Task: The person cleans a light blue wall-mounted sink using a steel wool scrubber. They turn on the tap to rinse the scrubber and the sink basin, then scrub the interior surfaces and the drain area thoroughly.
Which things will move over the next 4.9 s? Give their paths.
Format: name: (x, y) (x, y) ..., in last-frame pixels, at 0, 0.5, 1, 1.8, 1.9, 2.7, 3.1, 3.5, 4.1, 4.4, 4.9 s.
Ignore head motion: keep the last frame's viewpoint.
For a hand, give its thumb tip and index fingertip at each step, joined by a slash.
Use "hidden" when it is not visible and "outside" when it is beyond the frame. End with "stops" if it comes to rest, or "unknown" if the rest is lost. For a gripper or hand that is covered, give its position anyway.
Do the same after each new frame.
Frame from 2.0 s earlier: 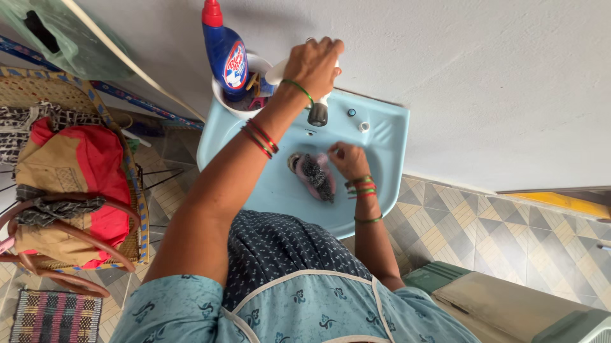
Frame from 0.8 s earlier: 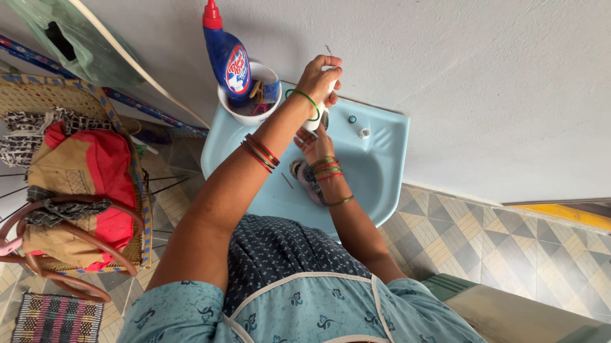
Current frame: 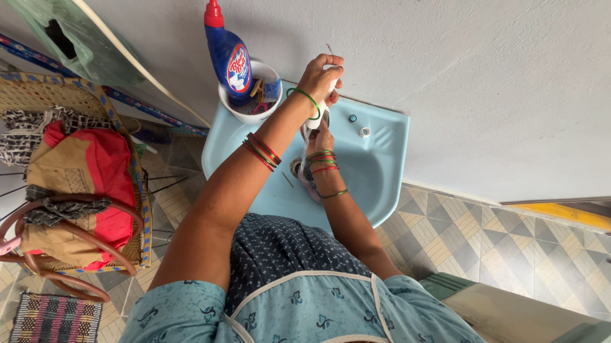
small dark aerator mesh insert: (352, 118) (352, 118) (352, 118) (352, 118) (352, 118) (352, 118) (352, 118) (352, 118) (352, 118) (352, 127) (323, 161)
small white aerator housing ring: (365, 131) (365, 131) (365, 131) hidden hidden (306, 160) (290, 158) (276, 156) (292, 117) (293, 119) (298, 119)
thin metal pin: (287, 179) (287, 179) (287, 179) (287, 179) (287, 179) (287, 179) (287, 179) (317, 155) (360, 120) (356, 127) (347, 142)
left hand: (340, 71)/(341, 64) (339, 70)/(341, 64) (341, 74)/(344, 66) (342, 75)/(347, 69) (343, 75)/(347, 68) (291, 147)/(295, 152) (271, 170)/(273, 158) (284, 160)/(281, 153) (292, 123)/(291, 112) (295, 127)/(290, 108) (319, 169)/(321, 150)
right hand: (323, 115)/(315, 113) (307, 121)/(308, 124) (330, 112)/(331, 97) (349, 128)/(351, 120) (360, 131)/(363, 121) (308, 163)/(305, 153) (283, 175)/(283, 176) (280, 181)/(281, 179) (361, 130)/(355, 125) (349, 131)/(353, 125) (332, 163)/(319, 164)

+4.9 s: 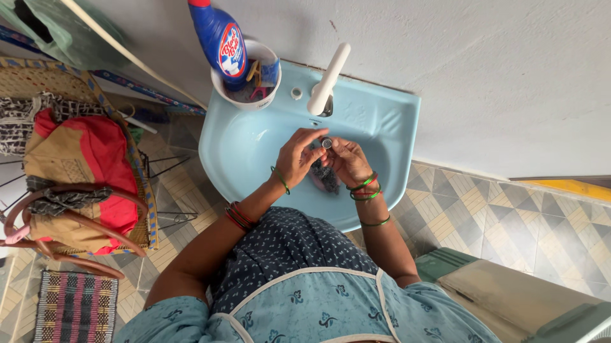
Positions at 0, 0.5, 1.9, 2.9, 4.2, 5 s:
small dark aerator mesh insert: (327, 143) (314, 146) (330, 158) (335, 162) (331, 173) (347, 173)
thin metal pin: (352, 123) (339, 145) (346, 162) (351, 169) hidden hidden
left hand: (324, 150)/(326, 129) (321, 152)/(311, 143) (333, 166)/(329, 154) (327, 166)/(334, 160) (322, 176)/(326, 169) (333, 171)/(345, 167)
right hand: (338, 142)/(324, 144) (338, 151)/(348, 133) (344, 164)/(346, 158) (348, 182)/(353, 182) (332, 184)/(334, 181) (358, 192)/(362, 186)

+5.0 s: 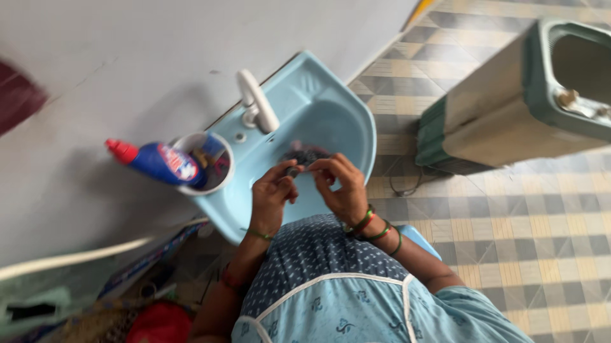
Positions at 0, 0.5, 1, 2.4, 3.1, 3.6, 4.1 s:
small dark aerator mesh insert: (293, 171) (295, 172) (295, 171) (293, 170) (293, 172) (293, 170) (270, 160)
thin metal pin: hidden (298, 170) (297, 167) (295, 168) hidden hidden (328, 152)
left hand: (290, 176)/(294, 163) (292, 176)/(294, 167) (291, 175)/(295, 167) (293, 175)/(295, 165) (289, 174)/(294, 164) (291, 172)/(295, 164) (269, 163)/(271, 151)
right hand: (316, 172)/(312, 167) (304, 171)/(301, 165) (305, 169)/(302, 165) (304, 172)/(300, 167) (302, 181)/(301, 176) (300, 190)/(298, 186) (336, 148)/(338, 152)

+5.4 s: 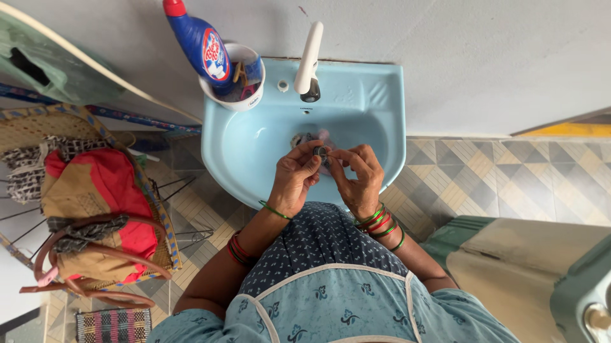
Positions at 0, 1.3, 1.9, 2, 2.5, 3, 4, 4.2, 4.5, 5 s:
small dark aerator mesh insert: (321, 152) (309, 152) stops
left hand: (319, 157)/(321, 145) (307, 156)/(313, 148) (307, 157)/(309, 147) (307, 156)/(311, 146) (305, 156)/(308, 145) stops
right hand: (329, 159)/(333, 152) (316, 160)/(315, 153) (316, 163)/(316, 156) (317, 158)/(317, 151) (317, 163)/(316, 157) (318, 159)/(319, 153) (313, 154)/(313, 150) (318, 150)/(318, 146) (317, 150)/(319, 147) (311, 156)/(313, 151)

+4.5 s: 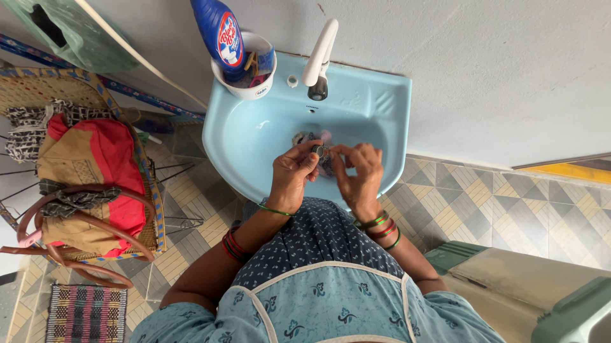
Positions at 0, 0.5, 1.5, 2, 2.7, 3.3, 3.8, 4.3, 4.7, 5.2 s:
dark tap knob: (319, 91) (319, 91) (319, 91) (319, 91) (319, 91) (319, 91) (319, 91) (329, 93) (337, 97) (337, 91)
small dark aerator mesh insert: (318, 150) (320, 150) (316, 148) (320, 150) (318, 150) (315, 146) (296, 138) (311, 127) (327, 103) (324, 99)
thin metal pin: (327, 147) (328, 147) (329, 146) (327, 147) hidden hidden (370, 93) (378, 94) stops
left hand: (317, 154)/(322, 144) (316, 154)/(323, 145) (313, 151)/(319, 143) (316, 155)/(322, 146) (314, 152)/(321, 146) (313, 150)/(317, 140) (287, 136)/(299, 132) (305, 125)/(314, 125) (321, 102)/(331, 103) (318, 97)/(327, 100)
right hand: (332, 152)/(335, 149) (326, 157)/(329, 153) (333, 153)/(335, 150) (330, 154)/(331, 150) (328, 155)/(328, 150) (334, 153)/(335, 150) (373, 94)/(373, 94) (340, 85)/(329, 87) (336, 94)/(339, 90) (331, 93)/(341, 88)

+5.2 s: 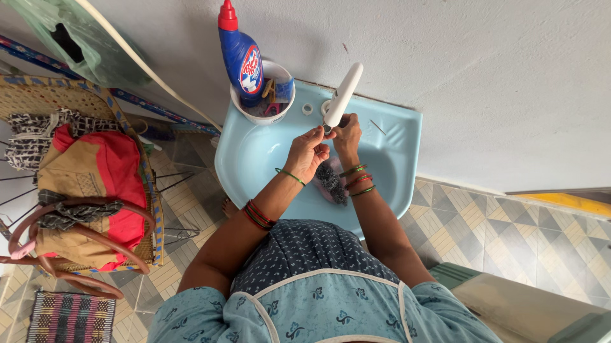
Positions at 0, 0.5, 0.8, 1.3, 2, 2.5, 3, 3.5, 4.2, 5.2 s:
small dark aerator mesh insert: (326, 129) (326, 129) (326, 130) (318, 134) (309, 148) (306, 147) (288, 158) (281, 157) hidden hidden
small white aerator housing ring: (307, 109) (307, 109) (307, 109) (307, 109) (307, 109) (307, 109) (307, 109) (307, 109) (304, 110) (334, 177)
left hand: (320, 127)/(329, 129) (320, 128)/(329, 129) (331, 136)/(327, 127) (323, 141)/(322, 127) (315, 148)/(309, 147) (311, 151)/(308, 139) (291, 163)/(289, 154) (286, 160)/(288, 155) (302, 115)/(302, 103) (320, 159)/(324, 169)
right hand: (332, 122)/(342, 117) (323, 120)/(340, 119) (334, 119)/(336, 118) (343, 118)/(333, 116) (340, 115)/(332, 114) (338, 119)/(331, 117) (337, 116)/(330, 117) (336, 143)/(326, 142) (345, 182)/(346, 178) (324, 178)/(330, 162)

